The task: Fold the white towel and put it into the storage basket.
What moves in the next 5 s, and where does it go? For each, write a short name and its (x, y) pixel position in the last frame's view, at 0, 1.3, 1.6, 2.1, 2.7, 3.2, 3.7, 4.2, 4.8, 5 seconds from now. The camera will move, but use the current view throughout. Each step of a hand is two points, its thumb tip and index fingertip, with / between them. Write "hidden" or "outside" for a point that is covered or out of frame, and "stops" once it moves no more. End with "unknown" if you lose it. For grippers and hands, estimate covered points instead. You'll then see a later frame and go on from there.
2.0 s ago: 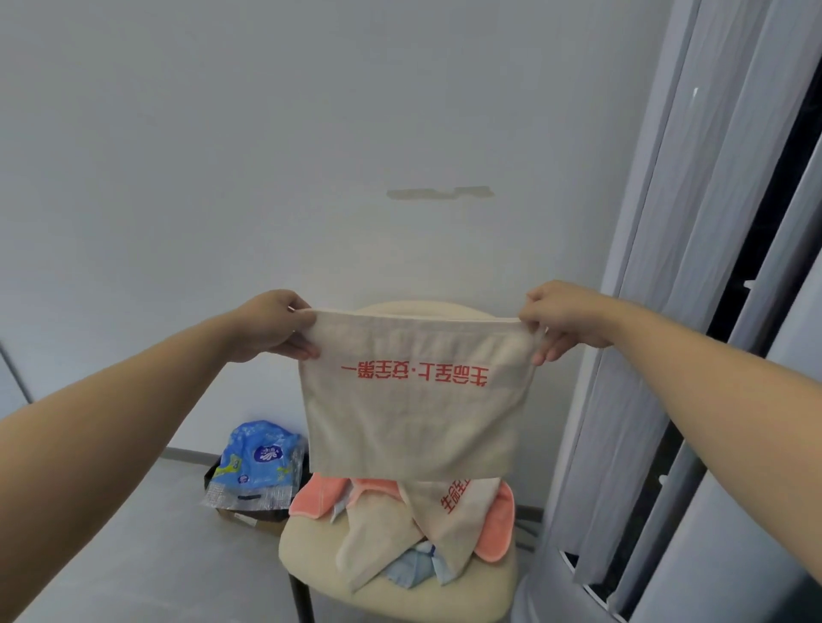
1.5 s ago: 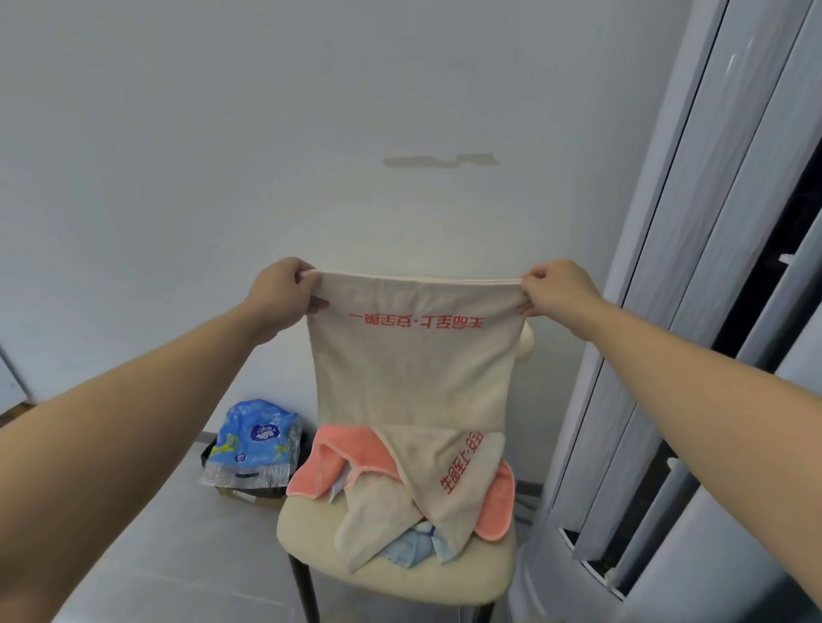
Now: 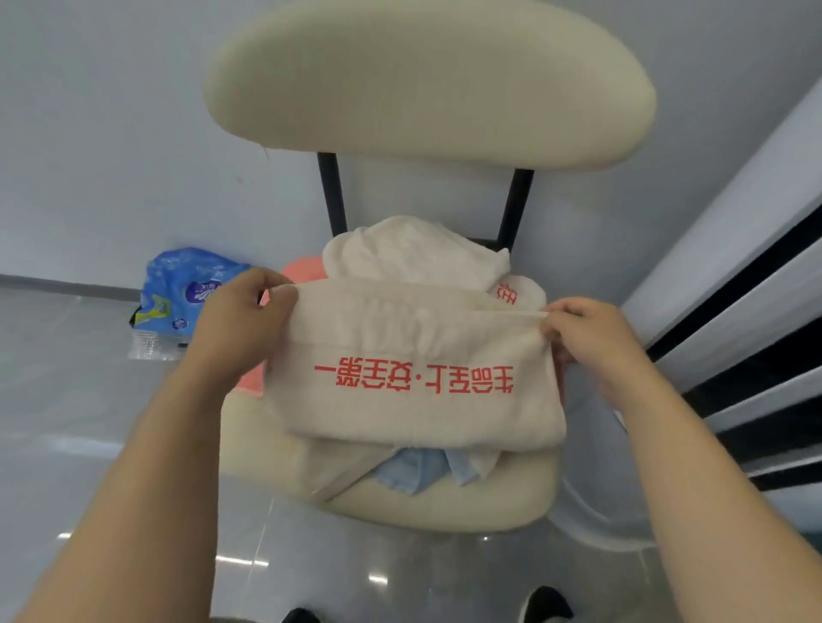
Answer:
white towel with red lettering: (417, 364) (412, 363) (429, 427) outside (446, 618) (420, 368) (414, 369) (444, 351) (530, 403) (519, 405)
left hand: (288, 288)/(296, 293) (250, 283)/(251, 271) (189, 374)/(177, 370) (45, 581)/(87, 550) (75, 526)/(96, 511) (246, 375)/(249, 368) (267, 383)/(293, 329) (298, 334)/(309, 282) (476, 351)/(486, 245) (494, 349)/(511, 255)
right hand: (545, 325)/(530, 323) (584, 287)/(579, 295) (664, 347)/(658, 349) (771, 541)/(783, 544) (783, 508)/(787, 516) (601, 377)/(586, 365) (539, 367)/(528, 356) (588, 344)/(577, 281) (588, 349)/(571, 246) (541, 371)/(515, 268)

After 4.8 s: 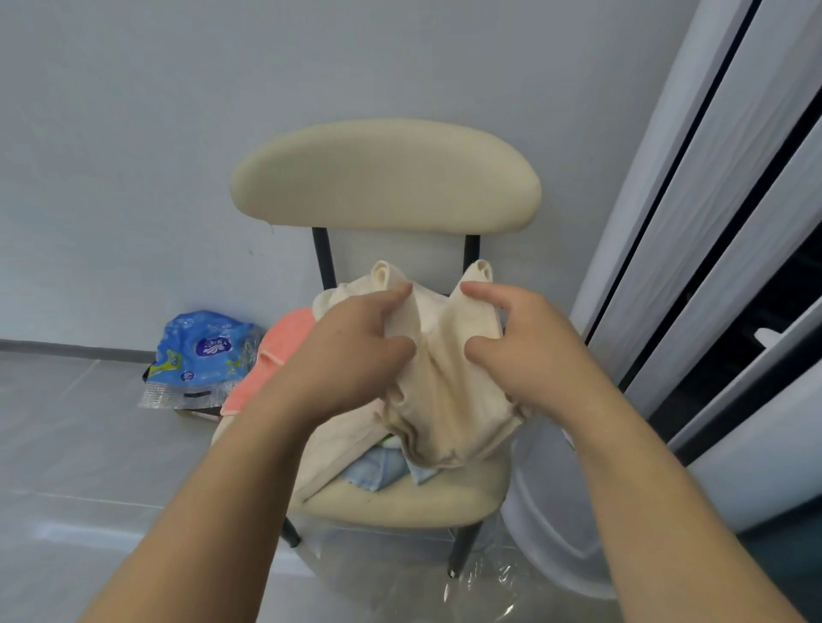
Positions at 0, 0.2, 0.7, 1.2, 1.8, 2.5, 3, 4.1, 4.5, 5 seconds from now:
white towel with red lettering: (443, 379) (435, 380) (409, 378) (403, 396) (387, 408) (364, 401) (365, 392) (398, 368) (391, 374) outside
left hand: (400, 339)/(408, 272) (412, 337)/(425, 279) (436, 302)/(405, 252) (389, 350)/(404, 266) (389, 310)/(374, 316) (324, 288)/(326, 301) (319, 292)/(318, 309) (353, 334)/(348, 355) (352, 349)/(348, 363) outside
right hand: (477, 337)/(465, 272) (447, 354)/(429, 287) (436, 343)/(422, 289) (415, 365)/(434, 299) (402, 361)/(436, 349) (424, 391)/(437, 391) (410, 360)/(408, 358) (443, 330)/(449, 350) (428, 345)/(436, 362) (118, 10)/(164, 96)

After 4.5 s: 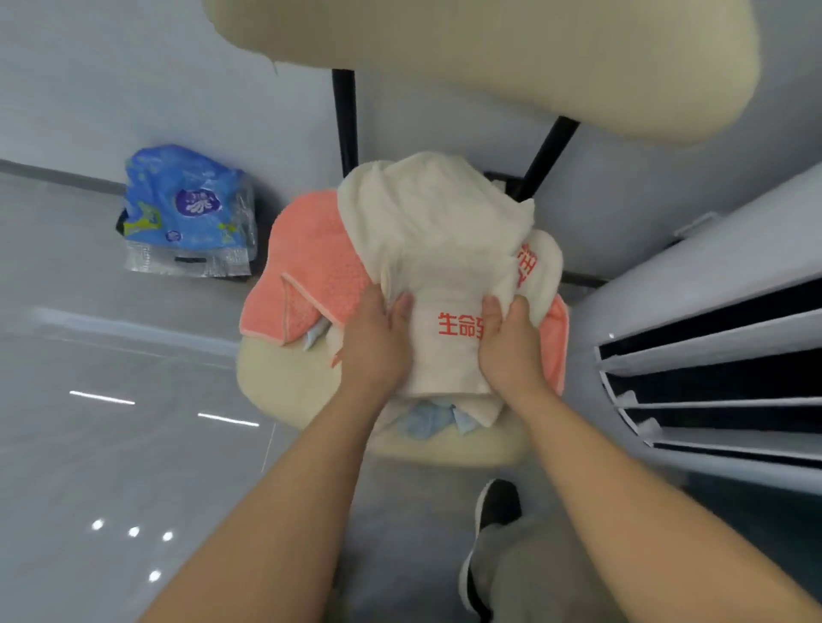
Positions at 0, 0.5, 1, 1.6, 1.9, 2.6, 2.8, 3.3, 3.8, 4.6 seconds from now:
white towel with red lettering: (446, 324) hidden hidden hidden hidden hidden hidden outside outside outside

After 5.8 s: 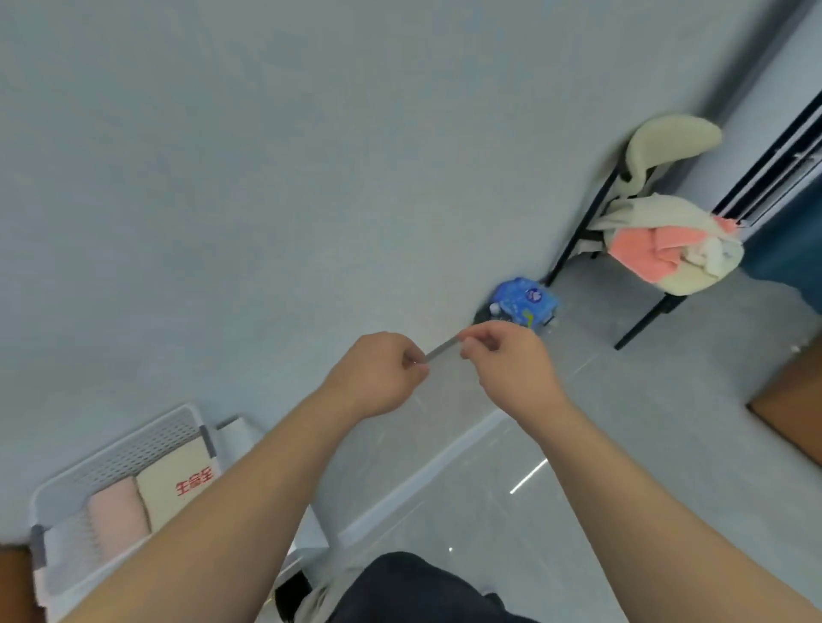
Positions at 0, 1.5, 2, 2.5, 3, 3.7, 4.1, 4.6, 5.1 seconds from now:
white towel with red lettering and red stripe: (668, 214) (668, 214) (668, 214) (668, 214) (668, 214) (689, 204) (718, 175) (728, 153) (734, 171)
left hand: (424, 362)/(423, 359) outside (817, 114)/(808, 121) (811, 137)/(806, 142) (755, 212)/(752, 210) (760, 216)/(746, 204) (780, 169)/(767, 150) (782, 145)/(774, 154) outside
right hand: (471, 342)/(457, 338) outside outside outside (759, 225)/(748, 227) (769, 188)/(760, 188) outside outside outside

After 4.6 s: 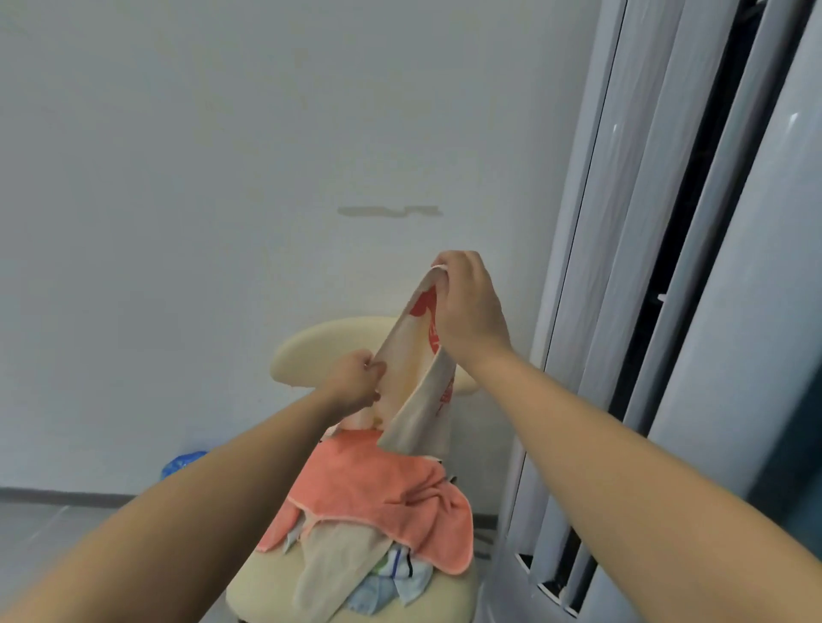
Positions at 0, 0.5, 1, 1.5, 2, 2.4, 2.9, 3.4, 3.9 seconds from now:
white towel with red lettering and red stripe: (414, 379) (383, 400) (372, 412) (402, 419) (373, 459) (366, 446) (365, 478) (364, 454) (384, 459)
left hand: (379, 362)/(376, 377) (383, 268)/(359, 279) (363, 290)/(389, 274) (393, 313)/(389, 348) (378, 371)/(387, 378) (354, 341)/(370, 337) (355, 343)/(379, 345) (376, 339)/(386, 351) (376, 356)/(387, 345)
right hand: (445, 273)/(435, 268) (445, 300)/(443, 290) (390, 341)/(397, 353) (411, 324)/(402, 324) (390, 364)/(382, 362) (406, 375)/(404, 321) (408, 395)/(400, 388) (411, 365)/(405, 369) (409, 351)/(406, 357)

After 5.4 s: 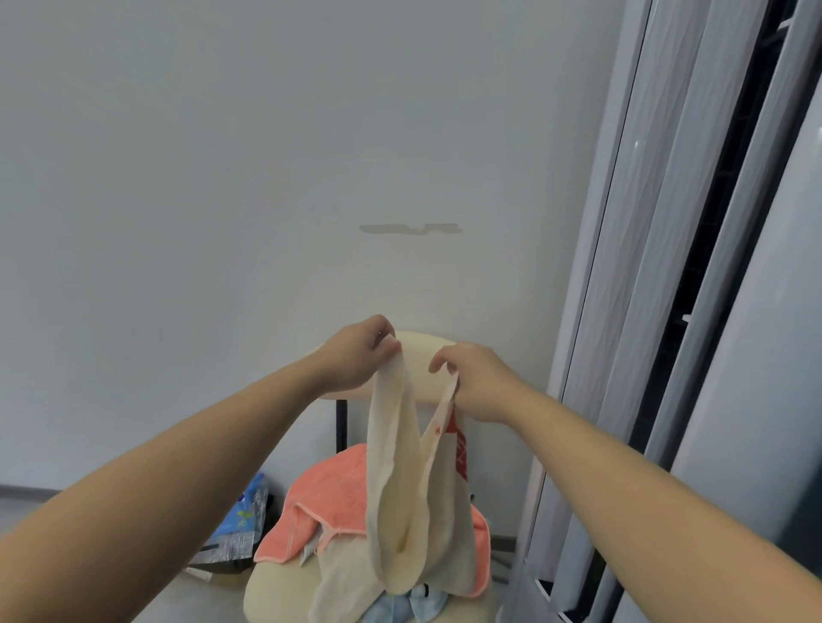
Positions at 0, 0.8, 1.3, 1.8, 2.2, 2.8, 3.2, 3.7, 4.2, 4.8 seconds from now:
white towel with red lettering and red stripe: (417, 488) (416, 483) (413, 475) (420, 483) (413, 481) (360, 436) (356, 414) (365, 410) (377, 435) (370, 420)
left hand: (395, 338)/(391, 344) (365, 363)/(350, 368) (399, 352)/(402, 347) (401, 366)/(414, 359) (403, 340)/(407, 345) (342, 266)/(348, 264) (263, 272)/(277, 262) (248, 296)/(261, 293) (257, 313)/(267, 315) (256, 313)/(267, 315)
right hand: (461, 389)/(428, 373) (497, 388)/(486, 399) (445, 405)/(415, 388) (418, 358)/(435, 399) (417, 404)/(432, 420) (444, 477)/(450, 470) (447, 361)/(482, 385) (454, 317)/(469, 327) (452, 342)/(458, 346) (474, 345)/(463, 335)

